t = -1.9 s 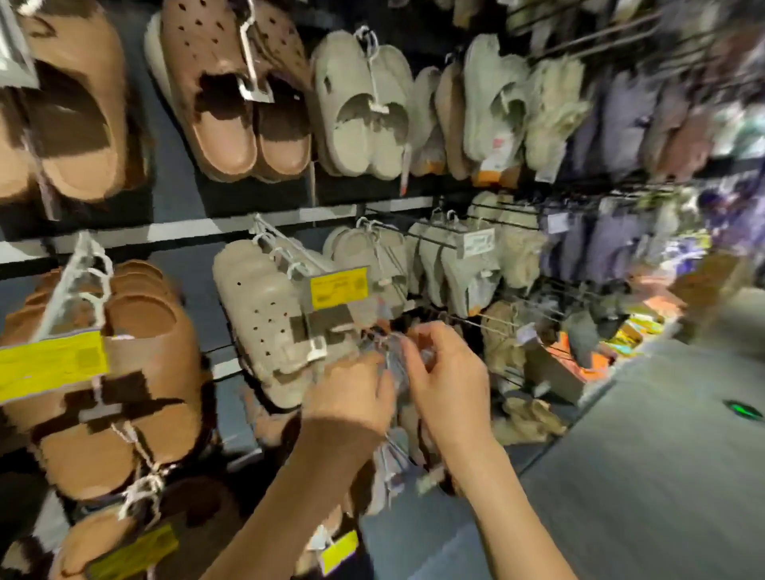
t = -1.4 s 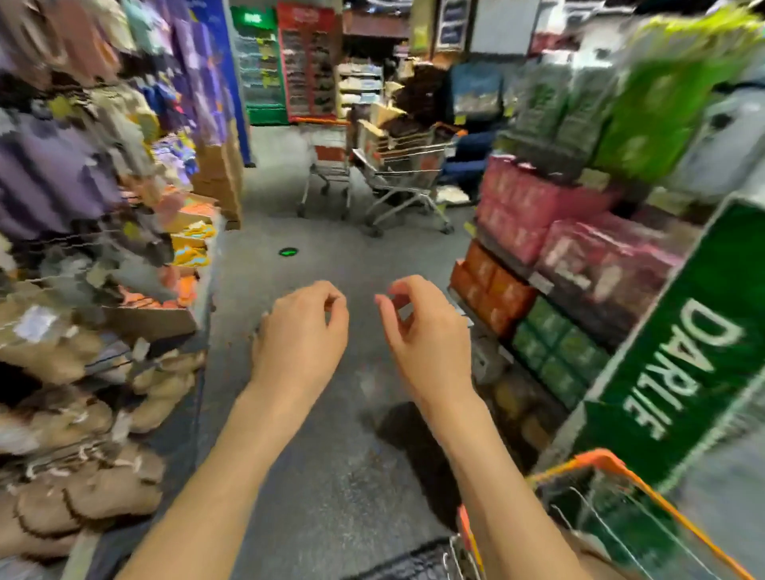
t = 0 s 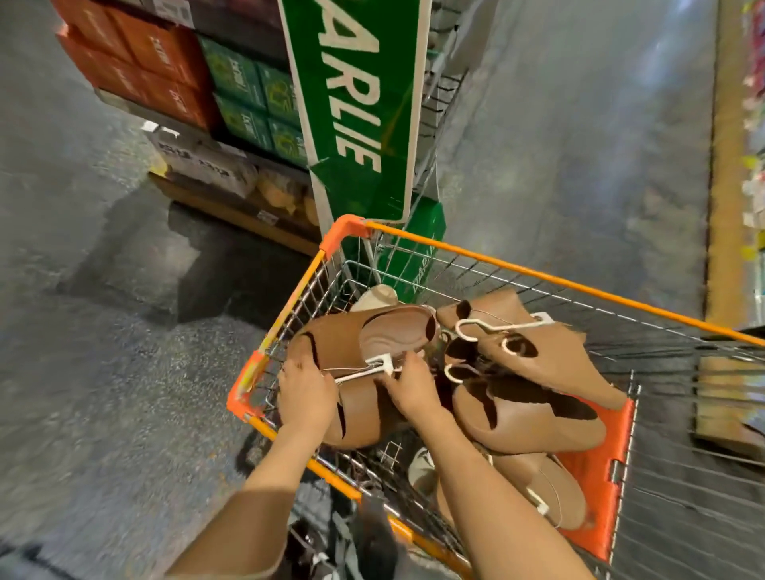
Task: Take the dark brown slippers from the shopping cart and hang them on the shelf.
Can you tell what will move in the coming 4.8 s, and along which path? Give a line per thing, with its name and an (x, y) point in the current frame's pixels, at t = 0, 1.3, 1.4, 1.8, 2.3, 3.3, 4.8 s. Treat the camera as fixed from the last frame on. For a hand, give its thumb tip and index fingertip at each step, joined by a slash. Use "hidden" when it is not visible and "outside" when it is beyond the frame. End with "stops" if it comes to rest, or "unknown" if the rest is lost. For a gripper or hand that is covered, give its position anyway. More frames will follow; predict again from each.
dark brown pair of slippers: (359, 373) (339, 383) (319, 391) hidden hidden hidden hidden
left hand: (324, 374)/(307, 358) (262, 362)/(275, 366) (232, 367)/(249, 373) unknown
right hand: (378, 373)/(396, 359) (372, 364)/(362, 351) (360, 361)/(348, 352) outside unknown

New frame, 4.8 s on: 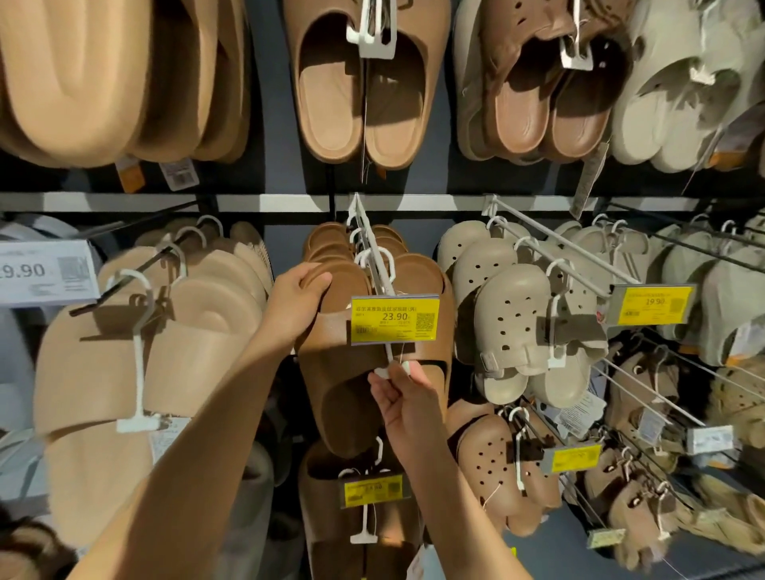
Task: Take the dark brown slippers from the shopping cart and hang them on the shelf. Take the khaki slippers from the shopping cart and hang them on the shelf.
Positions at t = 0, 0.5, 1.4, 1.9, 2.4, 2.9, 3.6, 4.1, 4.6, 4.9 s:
dark brown pair of slippers: (373, 344) (366, 361) (369, 318) stops
left hand: (327, 272)/(325, 265) (321, 295)/(319, 286) outside unknown
right hand: (385, 365)/(381, 360) (373, 388)/(374, 387) outside unknown

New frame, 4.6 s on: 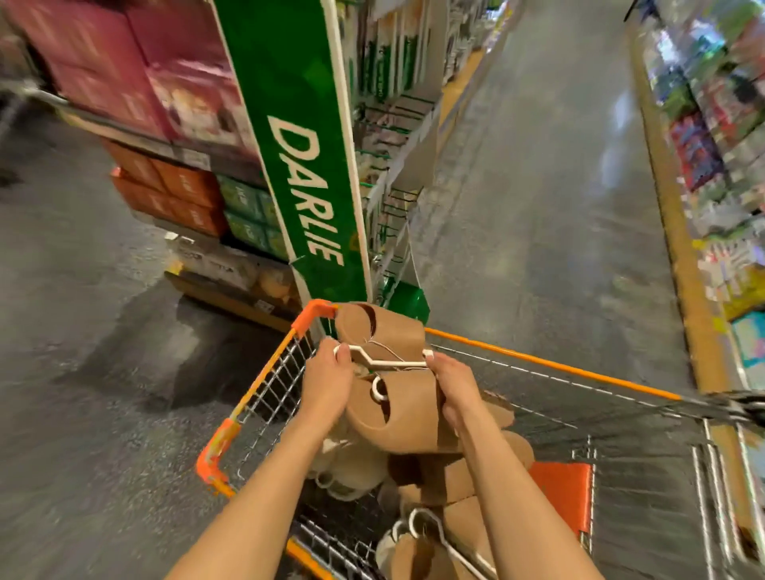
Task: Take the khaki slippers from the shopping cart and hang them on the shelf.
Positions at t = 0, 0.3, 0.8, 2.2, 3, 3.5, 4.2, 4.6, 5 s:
khaki pair of slippers: (394, 383) (261, 361) outside hidden hidden hidden hidden hidden hidden
left hand: (340, 341)/(344, 353) (164, 306)/(168, 291) unknown
right hand: (422, 361)/(414, 358) (306, 328)/(295, 332) outside unknown

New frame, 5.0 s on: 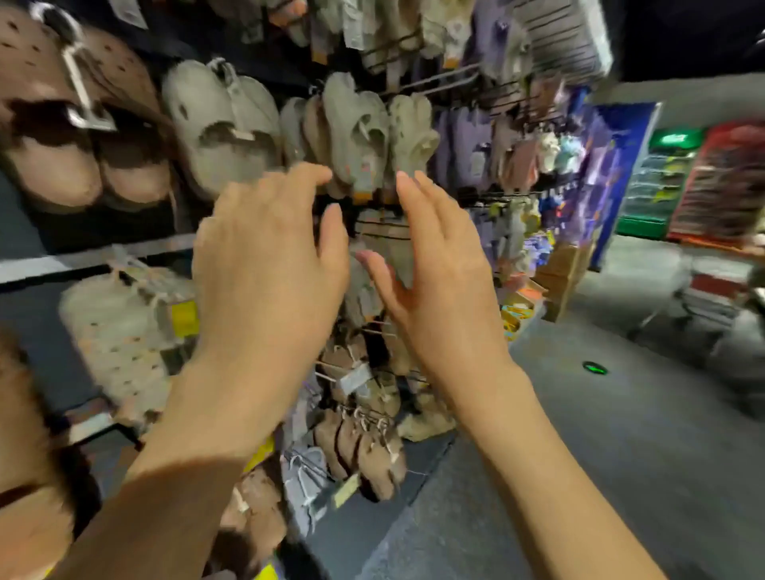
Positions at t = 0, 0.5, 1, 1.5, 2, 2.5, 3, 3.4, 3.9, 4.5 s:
khaki pair of slippers: hidden hidden hidden hidden hidden hidden hidden hidden outside (459, 172)
left hand: (332, 202)/(325, 165) outside unknown
right hand: (367, 244)/(408, 182) outside unknown

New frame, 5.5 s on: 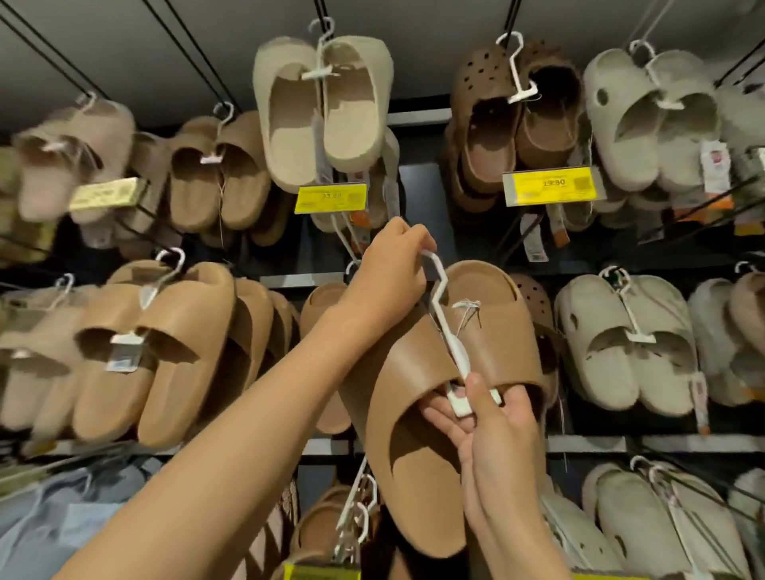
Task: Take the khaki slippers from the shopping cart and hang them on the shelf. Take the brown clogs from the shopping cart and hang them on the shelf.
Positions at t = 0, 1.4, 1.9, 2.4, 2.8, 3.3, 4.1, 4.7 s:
khaki pair of slippers: (442, 389) (364, 343) (330, 331) stops
left hand: (419, 255)/(431, 245) (307, 289)/(312, 300) (520, 274)/(520, 267) unknown
right hand: (466, 370)/(467, 358) (340, 330)/(356, 321) (625, 325)/(651, 319) unknown

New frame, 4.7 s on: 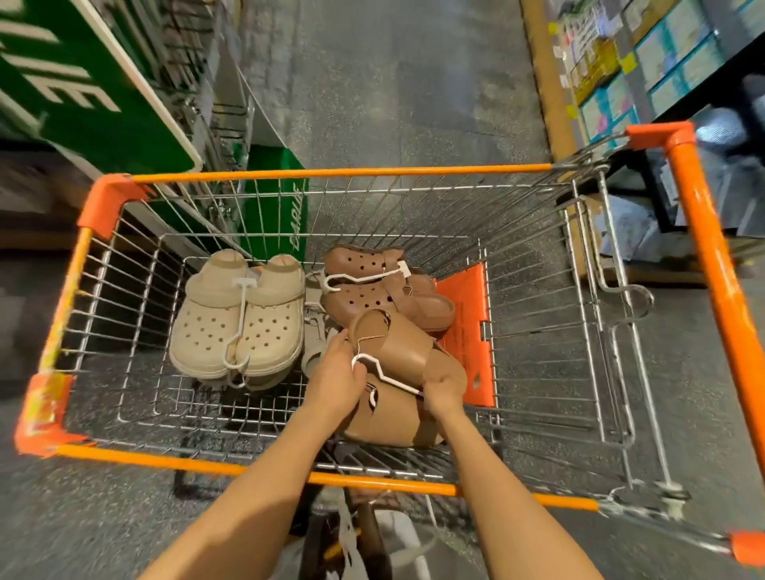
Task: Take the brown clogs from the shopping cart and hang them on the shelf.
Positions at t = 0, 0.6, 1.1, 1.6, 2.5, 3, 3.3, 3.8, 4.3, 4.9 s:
khaki pair of slippers: (397, 380) (207, 377) hidden hidden hidden hidden hidden hidden hidden hidden
left hand: (358, 357)/(359, 338) (128, 305)/(124, 302) unknown
right hand: (424, 380)/(424, 376) (296, 336)/(282, 329) unknown

